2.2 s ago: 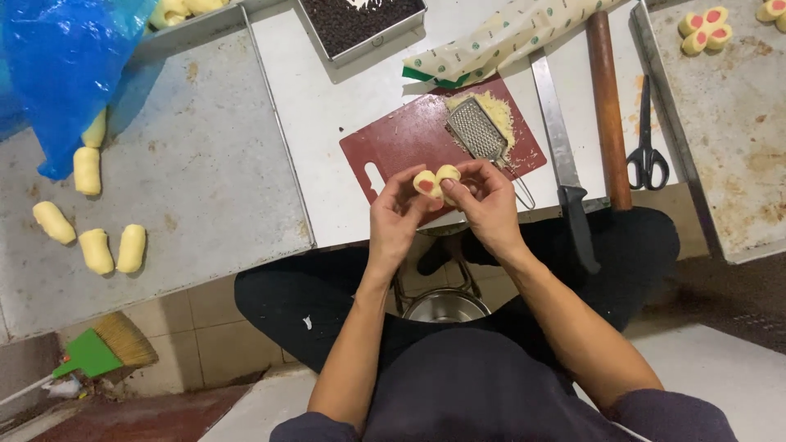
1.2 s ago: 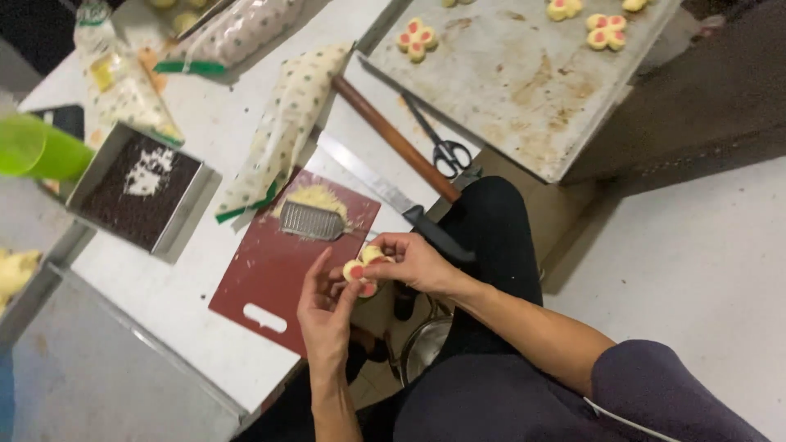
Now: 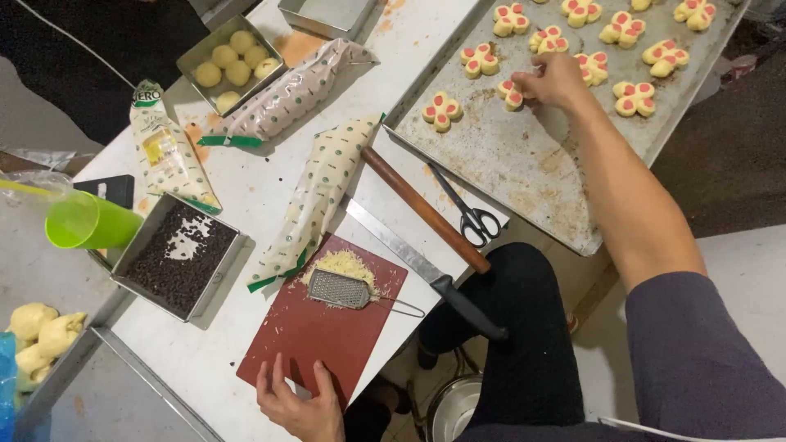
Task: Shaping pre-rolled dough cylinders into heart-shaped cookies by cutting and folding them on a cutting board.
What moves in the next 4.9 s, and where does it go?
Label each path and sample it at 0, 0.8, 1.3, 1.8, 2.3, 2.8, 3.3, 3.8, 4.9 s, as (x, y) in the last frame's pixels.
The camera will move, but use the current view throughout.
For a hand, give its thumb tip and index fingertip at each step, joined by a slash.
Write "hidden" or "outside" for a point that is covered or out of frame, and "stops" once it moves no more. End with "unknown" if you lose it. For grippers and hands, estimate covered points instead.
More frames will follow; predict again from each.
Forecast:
dough piece with pink filling: (513, 93) (516, 86) (508, 95) (497, 106) (482, 122) (482, 122) (482, 122) hidden hidden
dough piece with pink filling: outside outside outside outside outside (302, 356) (284, 369) stops
long knife with black handle: (424, 268) (424, 268) (424, 268) (424, 268) (424, 268) (419, 258) (461, 249) (391, 339) (390, 356)
left hand: (314, 361)/(280, 357) (316, 361)/(277, 357) (287, 388)/(257, 386) outside outside/(219, 441) (342, 349)/(295, 329) (308, 355)/(291, 348) (308, 354)/(288, 346) (310, 354)/(280, 343)

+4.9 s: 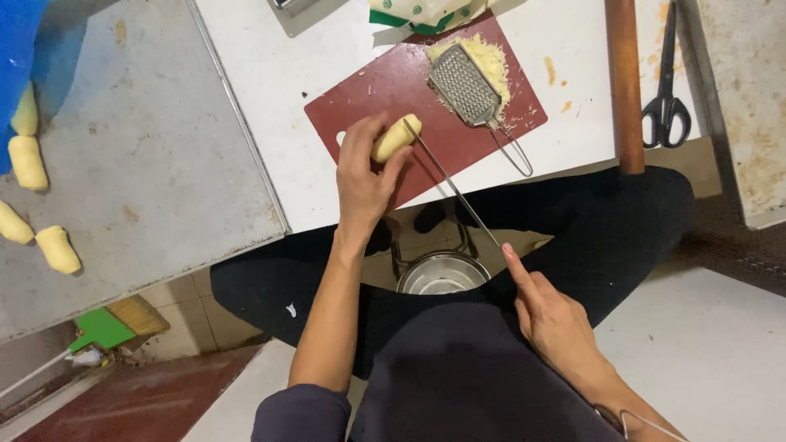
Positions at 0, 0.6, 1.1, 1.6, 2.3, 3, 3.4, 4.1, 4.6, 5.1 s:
dough piece with pink filling: (395, 138) (394, 137) (389, 142) (381, 145) (376, 149) (380, 144) (382, 147) (382, 154) (341, 186) (378, 208)
long knife with black handle: (465, 204) (463, 204) (469, 215) (457, 207) (472, 220) (449, 212) (467, 229) (574, 125) stops
left hand: (412, 147)/(389, 115) (402, 142)/(391, 131) (404, 142)/(391, 133) (386, 152)/(380, 143) (393, 160)/(377, 138) (383, 156)/(377, 146) (376, 154)/(374, 142) (392, 161)/(367, 137) (370, 144)/(367, 119) (388, 164)/(390, 131)
right hand: (522, 296)/(508, 247) (522, 295)/(505, 247) (532, 316)/(513, 260) (512, 310)/(496, 255) (527, 324)/(511, 272) (503, 312)/(485, 263) (537, 337)/(516, 275) (542, 163)/(578, 107) (396, 167)/(383, 138) (434, 191)/(407, 159)

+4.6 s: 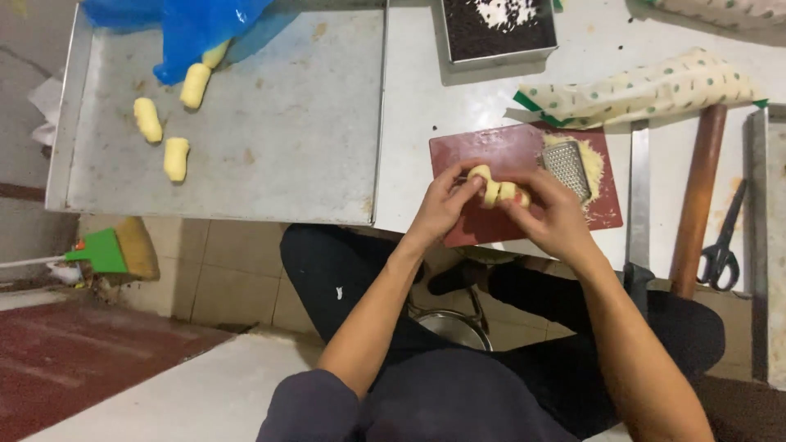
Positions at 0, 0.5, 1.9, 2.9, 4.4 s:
dough piece with pink filling: (496, 189) (510, 216) (501, 209) (506, 209) (564, 228)
left hand: (485, 181)/(487, 163) (497, 200)/(506, 177) (510, 222)/(510, 193) (511, 206)/(511, 191) (553, 227)/(556, 207)
right hand: (498, 206)/(500, 180) (528, 233)/(518, 201) (508, 211)/(505, 192) (512, 209)/(515, 189) (572, 227)/(565, 213)

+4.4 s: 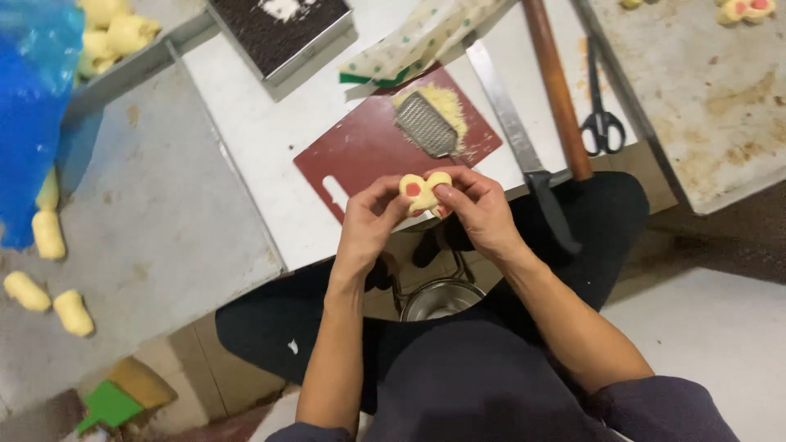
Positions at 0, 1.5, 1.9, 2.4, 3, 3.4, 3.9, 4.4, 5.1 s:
dough piece with pink filling: (425, 194) (642, 47) (648, 43) (657, 40) (658, 32) (654, 43) stops
dough piece with pink filling: (72, 313) (72, 313) (72, 313) (72, 313) (72, 313) (72, 313) (72, 313) (59, 313) (380, 181)
left hand: (415, 199)/(412, 177) (634, 56)/(634, 32) (643, 34)/(646, 29) (665, 1)/(656, 8) (634, 58)/(631, 56) (521, 52)/(534, 28) (271, 228)/(269, 212) (78, 301)/(51, 315) (386, 187)/(376, 169)
right hand: (436, 186)/(429, 173) (661, 36)/(679, 28) (672, 32)/(684, 38) (679, 34)/(684, 28) (668, 46)/(677, 26) (691, 40)/outside (639, 65)/(630, 45) (579, 151)/(579, 132) (557, 194)/(590, 159)

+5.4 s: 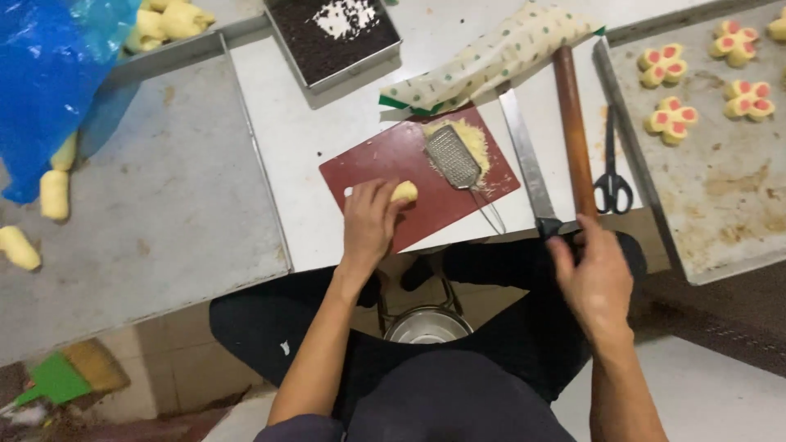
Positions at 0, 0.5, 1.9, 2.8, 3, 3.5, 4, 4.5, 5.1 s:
long knife with black handle: (540, 203) (538, 214) (495, 250) (467, 261) (466, 262) (459, 268) (456, 268) (462, 279) (453, 278)
left hand: (409, 204)/(397, 180) (398, 209)/(396, 185) (416, 206)/(393, 168) (383, 209)/(368, 190) (371, 217)/(360, 202) (387, 207)/(375, 190) (398, 197)/(390, 185) (401, 200)/(391, 186) (395, 209)/(388, 196)
right hand: (551, 248)/(582, 221) (544, 279)/(559, 252) (521, 335)/(522, 294) (507, 341)/(505, 299) (505, 344)/(502, 302) (496, 351)/(496, 307) (496, 357)/(489, 309) (509, 374)/(500, 328) (494, 373)/(489, 325)

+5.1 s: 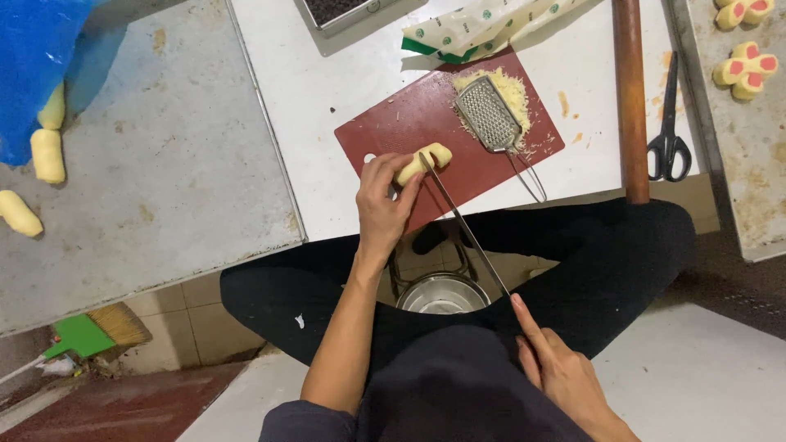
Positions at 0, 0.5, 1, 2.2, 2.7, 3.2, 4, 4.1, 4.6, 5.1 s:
long knife with black handle: (479, 248) (470, 236) (476, 253) (539, 282) (601, 168) stops
left hand: (419, 173)/(411, 157) (420, 173)/(411, 160) (411, 182)/(401, 165) (401, 174)/(397, 153) (403, 167)/(405, 149) (413, 170)/(405, 169) (393, 172)/(385, 148) (397, 167)/(392, 148) (423, 136)/(407, 123) (431, 154)/(426, 135)
right hand: (520, 347)/(517, 299) (514, 333)/(508, 291) (521, 352)/(516, 310) (566, 345)/(581, 288) (586, 223)/(640, 184) (471, 184)/(459, 146) (446, 161)/(425, 140) (445, 160)/(427, 137) (438, 159)/(427, 136) (448, 134)/(438, 111)

